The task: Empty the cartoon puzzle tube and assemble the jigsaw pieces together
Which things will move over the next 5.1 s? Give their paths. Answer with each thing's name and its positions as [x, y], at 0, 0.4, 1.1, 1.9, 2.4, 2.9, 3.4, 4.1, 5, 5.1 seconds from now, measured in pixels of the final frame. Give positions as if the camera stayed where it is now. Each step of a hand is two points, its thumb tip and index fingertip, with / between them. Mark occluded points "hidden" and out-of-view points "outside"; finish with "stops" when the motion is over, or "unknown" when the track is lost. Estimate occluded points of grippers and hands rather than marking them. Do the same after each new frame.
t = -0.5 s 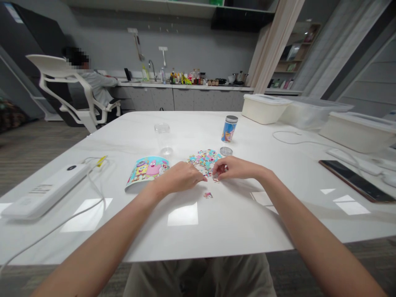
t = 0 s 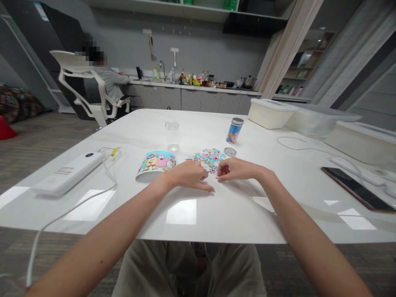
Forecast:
left hand: [213, 191]/[197, 184] [208, 180]/[199, 181] [211, 173]/[213, 159] [210, 176]/[210, 169] [209, 176]/[214, 165] [208, 174]/[208, 173] [210, 179]/[207, 178] [211, 174]/[207, 174] [201, 171]/[197, 173] [200, 170]/[197, 172]
right hand: [220, 182]/[220, 179] [220, 177]/[218, 175] [214, 173]/[206, 164] [214, 173]/[208, 165] [214, 174]/[208, 166] [215, 176]/[211, 172] [214, 179]/[213, 178] [212, 173]/[210, 168] [222, 166]/[217, 165] [224, 162]/[220, 160]

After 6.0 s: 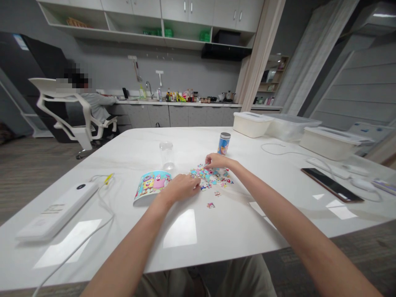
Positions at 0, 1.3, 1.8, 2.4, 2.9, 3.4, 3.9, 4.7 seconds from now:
turquoise and pink jigsaw piece: [207, 165] [222, 192] [223, 193] [222, 194] [221, 196] stops
left hand: [196, 185]/[195, 187] [209, 195]/[214, 193] [214, 196]/[213, 190] [213, 192]/[211, 190] [210, 192]/[215, 195] stops
right hand: [206, 168]/[206, 166] [224, 195]/[226, 196] [226, 197]/[224, 200] [226, 194]/[222, 194] [225, 196]/[220, 195] [224, 195]/[220, 192] [224, 194]/[221, 196] [221, 195]/[229, 201]

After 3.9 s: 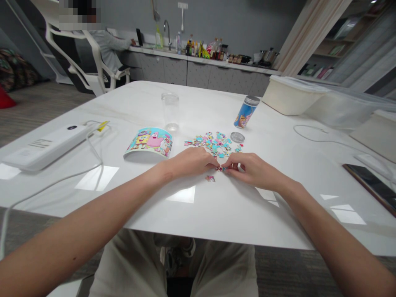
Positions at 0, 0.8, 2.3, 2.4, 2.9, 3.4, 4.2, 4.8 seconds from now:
right hand: [228, 171]/[224, 172] [225, 171]/[233, 179] [231, 178]/[230, 177] [231, 176]/[229, 175] [228, 175]/[220, 174] [225, 177]/[220, 174] [225, 178]/[219, 182] [225, 178]/[219, 182]

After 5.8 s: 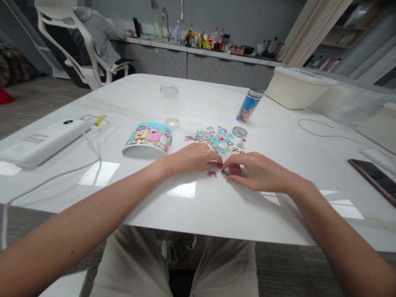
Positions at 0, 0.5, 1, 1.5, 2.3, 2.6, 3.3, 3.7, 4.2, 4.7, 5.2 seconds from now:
pink jigsaw piece: [212, 173] [212, 173] [214, 180] [214, 187] [210, 188] stops
left hand: [215, 163]/[219, 168] [213, 161]/[216, 163] [214, 180]/[216, 184] [214, 189]/[216, 190] [217, 181]/[221, 178] [216, 177]/[218, 162] [216, 171]/[220, 165] [215, 171]/[220, 160] [199, 150]/[202, 148] stops
right hand: [230, 177]/[224, 173] [229, 169]/[227, 169] [235, 161]/[232, 162] [250, 148]/[246, 149] [246, 143]/[241, 142] [248, 141]/[242, 140] [230, 182]/[227, 174] [228, 179]/[227, 172] [242, 166]/[237, 165] [241, 159]/[243, 148] [222, 139]/[215, 136]

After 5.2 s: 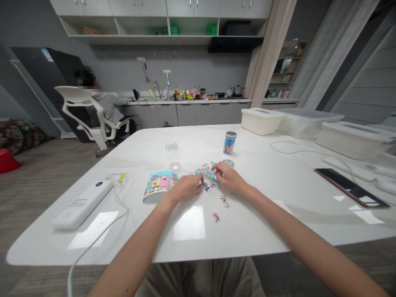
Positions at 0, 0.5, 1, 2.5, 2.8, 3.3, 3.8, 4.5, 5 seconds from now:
pale multicolored jigsaw piece: [213, 171] [210, 181] [210, 177] [217, 205] [216, 203] [226, 214] [225, 214] [221, 210] [220, 210]
left hand: [200, 185]/[202, 182] [211, 183]/[209, 185] [214, 179]/[210, 181] [215, 203]/[212, 204] [215, 202]/[211, 203] [226, 212]/[219, 213] [224, 217]/[225, 215] [222, 211]/[221, 205] [221, 211]/[220, 208]
right hand: [217, 173]/[211, 171] [211, 185]/[211, 182] [216, 182]/[215, 175] [220, 176]/[221, 176] [226, 206]/[223, 197] [224, 197]/[221, 192] [231, 165]/[229, 166] [231, 173]/[231, 173] [230, 176]/[232, 173]

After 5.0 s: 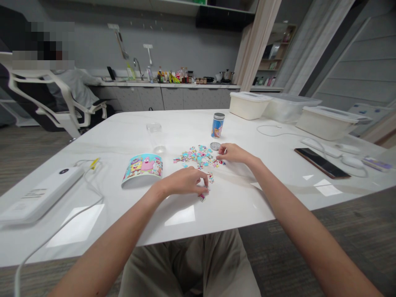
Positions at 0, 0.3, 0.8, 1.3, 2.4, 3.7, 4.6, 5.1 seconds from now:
small colorful jigsaw piece: hidden hidden hidden hidden [210, 154] [212, 157] [203, 174] [200, 180]
left hand: [207, 191]/[206, 189] [199, 181]/[197, 183] [199, 181]/[197, 182] [199, 181]/[197, 181] [199, 181]/[197, 181] [199, 180]/[197, 182] [196, 177]/[192, 179] [204, 189]/[192, 187]
right hand: [217, 158]/[220, 156] [220, 154]/[220, 153] [227, 151]/[219, 150] [223, 155]/[218, 156] [211, 158]/[208, 157] [213, 159]/[209, 158] [206, 173]/[203, 174] [203, 181]/[201, 183]

